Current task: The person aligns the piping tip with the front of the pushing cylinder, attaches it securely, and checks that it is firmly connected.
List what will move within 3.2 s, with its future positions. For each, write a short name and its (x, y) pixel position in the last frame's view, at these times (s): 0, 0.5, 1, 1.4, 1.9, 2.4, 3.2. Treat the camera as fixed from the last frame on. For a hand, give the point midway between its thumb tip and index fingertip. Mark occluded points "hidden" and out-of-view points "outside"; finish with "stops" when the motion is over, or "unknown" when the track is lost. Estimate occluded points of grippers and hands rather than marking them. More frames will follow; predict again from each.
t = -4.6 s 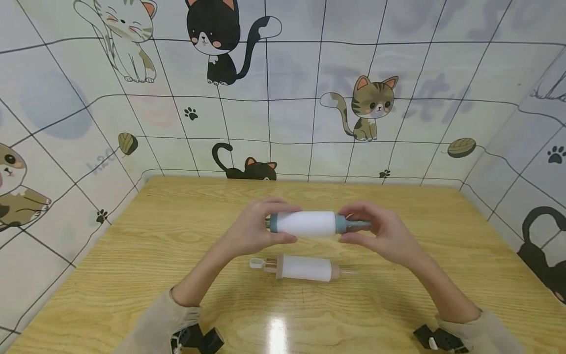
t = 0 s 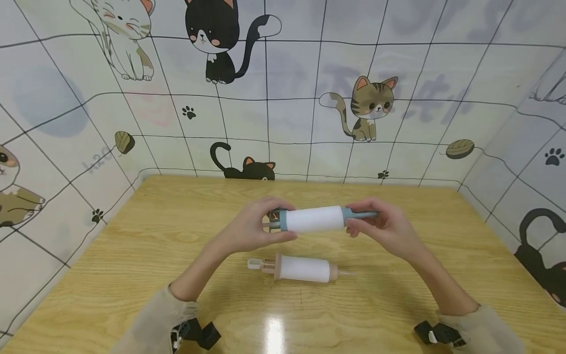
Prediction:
white piping syringe with blue ends and tip: (318, 218) (314, 217) (311, 217) (311, 220) (309, 224) (309, 229) (312, 230)
left hand: (298, 226) (294, 219) (292, 217) (293, 220) (292, 225) stops
right hand: (353, 220) (352, 224) (348, 223) (348, 226) (350, 230) (351, 234) (353, 237)

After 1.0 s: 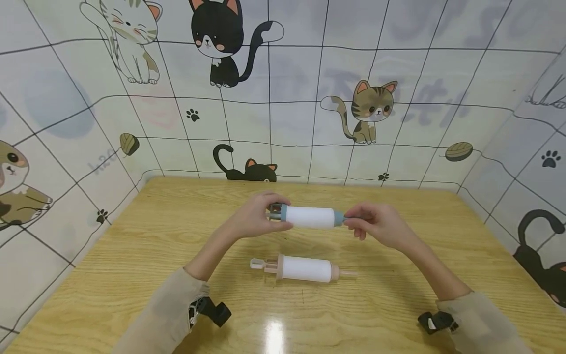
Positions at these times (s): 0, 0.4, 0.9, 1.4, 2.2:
white piping syringe with blue ends and tip: (313, 217) (313, 220) (311, 225) (311, 230) (314, 230)
left hand: (294, 217) (295, 220) (294, 226) stops
right hand: (349, 223) (349, 226) (351, 231) (352, 235) (354, 237)

